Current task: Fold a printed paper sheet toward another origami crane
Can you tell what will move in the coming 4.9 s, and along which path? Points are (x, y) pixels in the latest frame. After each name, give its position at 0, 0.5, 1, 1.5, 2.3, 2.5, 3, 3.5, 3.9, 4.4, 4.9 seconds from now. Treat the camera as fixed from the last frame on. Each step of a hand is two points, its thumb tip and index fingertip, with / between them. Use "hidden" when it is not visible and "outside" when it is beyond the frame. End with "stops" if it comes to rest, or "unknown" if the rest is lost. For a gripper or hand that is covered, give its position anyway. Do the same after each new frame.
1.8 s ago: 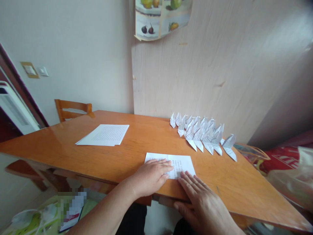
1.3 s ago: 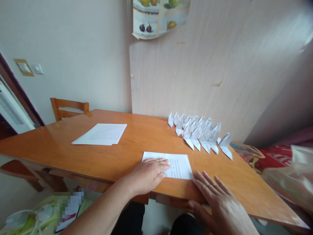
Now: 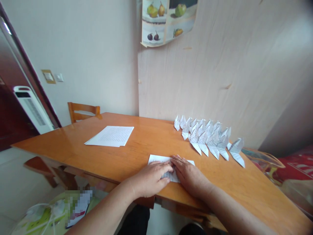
left hand: (169, 180)/(176, 172) (176, 194)/(179, 182) (171, 203)/(171, 182) (161, 202)/(163, 180) (150, 202)/(154, 179) (147, 201)/(151, 179) (145, 197)/(146, 180) (169, 169)/(172, 159) (172, 173)/(169, 159) (170, 174)/(165, 158) (171, 174)/(165, 157)
right hand: (177, 168)/(170, 160) (177, 169)/(170, 161) (177, 169)/(171, 160) (178, 170)/(171, 162) (177, 169)/(172, 162) (177, 169)/(172, 162) (177, 169)/(172, 162) (176, 170)/(169, 160) (177, 170)/(170, 161) (178, 169)/(173, 159) (191, 167)/(190, 158)

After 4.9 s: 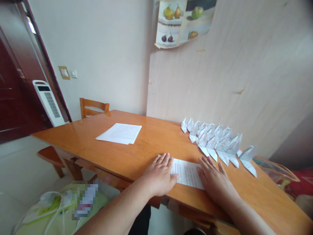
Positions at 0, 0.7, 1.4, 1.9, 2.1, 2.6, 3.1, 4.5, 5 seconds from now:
printed white paper sheet: (183, 172) (182, 171) (181, 172) (183, 172) (182, 172) (178, 169) (178, 171) (191, 189) (186, 179)
left hand: (179, 175)/(173, 158) (179, 175)/(173, 158) (178, 175)/(172, 158) (179, 175)/(172, 158) (179, 175)/(173, 158) (169, 169)/(164, 155) (164, 173)/(166, 160) (176, 176)/(176, 181) (175, 163)/(175, 161)
right hand: (200, 170)/(198, 161) (184, 205)/(184, 181) (207, 205)/(202, 187) (209, 201)/(207, 183) (202, 203)/(200, 184) (203, 200)/(199, 183) (201, 201)/(200, 184) (242, 183)/(215, 173) (208, 175)/(208, 182)

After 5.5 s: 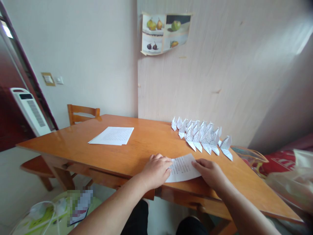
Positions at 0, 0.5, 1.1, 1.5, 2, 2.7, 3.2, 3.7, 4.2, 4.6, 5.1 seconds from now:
left hand: (171, 170)/(175, 166) (173, 172)/(175, 164) (174, 173)/(175, 164) (173, 173)/(173, 160) (173, 172)/(175, 161) (173, 172)/(176, 162) (173, 172)/(175, 162) (173, 172)/(175, 159) (173, 172)/(175, 161) (173, 172)/(174, 159) (173, 172)/(174, 157)
right hand: (192, 162)/(192, 168) (190, 160)/(190, 161) (190, 172)/(187, 169) (189, 179)/(183, 171) (187, 181)/(181, 173) (186, 181)/(179, 176) (184, 184)/(178, 176) stops

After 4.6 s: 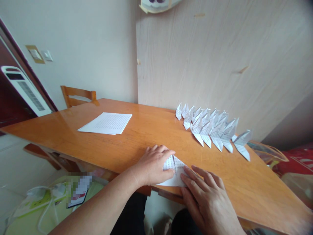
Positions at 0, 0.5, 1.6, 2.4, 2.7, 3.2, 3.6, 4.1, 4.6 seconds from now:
left hand: (173, 171)/(176, 155) (173, 171)/(176, 153) (173, 171)/(177, 157) (173, 171)/(176, 157) (173, 170)/(175, 154) (174, 171)/(181, 162) (174, 171)/(180, 163) (177, 170)/(177, 162) (178, 172)/(178, 161)

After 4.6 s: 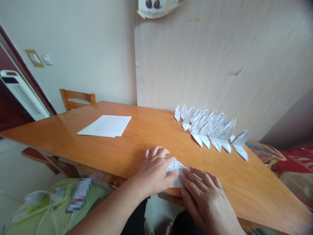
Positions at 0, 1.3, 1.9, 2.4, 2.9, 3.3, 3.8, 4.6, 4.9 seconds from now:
right hand: (185, 190)/(179, 178) (186, 191)/(179, 178) (189, 190)/(183, 174) (186, 163)/(180, 165) (188, 174)/(180, 170) (185, 173)/(180, 170) (184, 171)/(176, 165) (187, 169)/(176, 163) (189, 170)/(178, 166)

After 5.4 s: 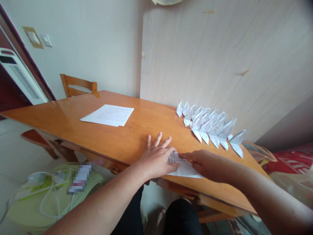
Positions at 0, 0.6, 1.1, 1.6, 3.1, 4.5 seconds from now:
right hand: (194, 163)/(179, 158) (210, 173)/(191, 167) (218, 182)/(196, 171) (226, 189)/(206, 178) (191, 164)/(179, 155) (188, 161)/(177, 152)

